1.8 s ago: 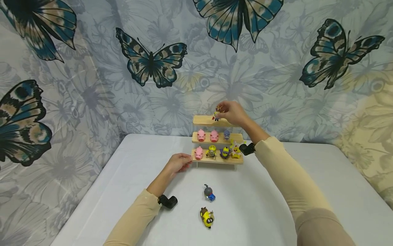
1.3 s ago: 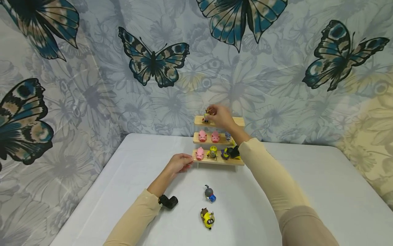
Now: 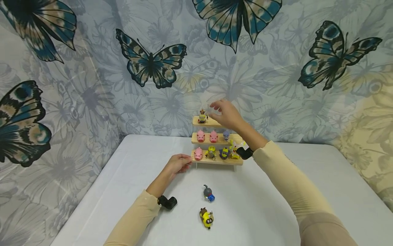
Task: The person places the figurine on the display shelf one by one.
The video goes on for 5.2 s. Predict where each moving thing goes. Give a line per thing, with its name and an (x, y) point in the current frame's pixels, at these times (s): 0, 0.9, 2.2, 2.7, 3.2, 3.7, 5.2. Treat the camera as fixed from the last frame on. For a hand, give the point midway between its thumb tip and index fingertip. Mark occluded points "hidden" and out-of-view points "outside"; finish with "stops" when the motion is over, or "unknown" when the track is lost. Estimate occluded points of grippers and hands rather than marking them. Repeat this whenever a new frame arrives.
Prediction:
gray and blue Kuromi figurine: (208, 193) (208, 193) (207, 193) (211, 191) (211, 195) (208, 194) (216, 138)
right hand: (215, 111) (216, 163) (214, 196) (221, 194) (222, 195) (219, 193) (226, 139)

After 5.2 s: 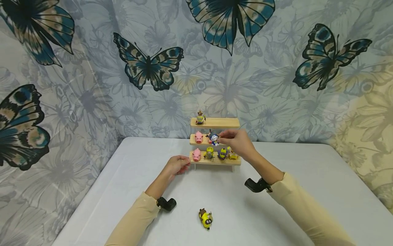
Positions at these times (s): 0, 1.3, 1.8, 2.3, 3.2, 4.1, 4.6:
gray and blue Kuromi figurine: (214, 139) (216, 116) (215, 119) stops
right hand: (224, 140) (225, 117) (223, 120) (227, 120) (229, 146) (220, 191) (218, 220)

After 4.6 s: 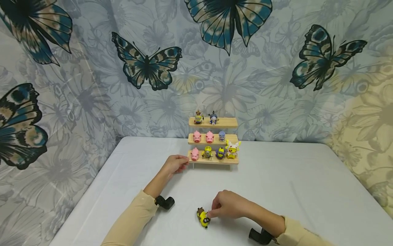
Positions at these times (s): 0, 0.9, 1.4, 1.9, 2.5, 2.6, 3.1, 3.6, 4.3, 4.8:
yellow and brown minion figurine: (203, 217) (198, 220) (196, 221) (196, 221) (197, 215) (198, 210) (207, 177) (217, 153) (223, 135) (227, 123)
right hand: (216, 218) (210, 229) (206, 226) (204, 222) (204, 214) (204, 209) (214, 176) (222, 151) (230, 132) (234, 121)

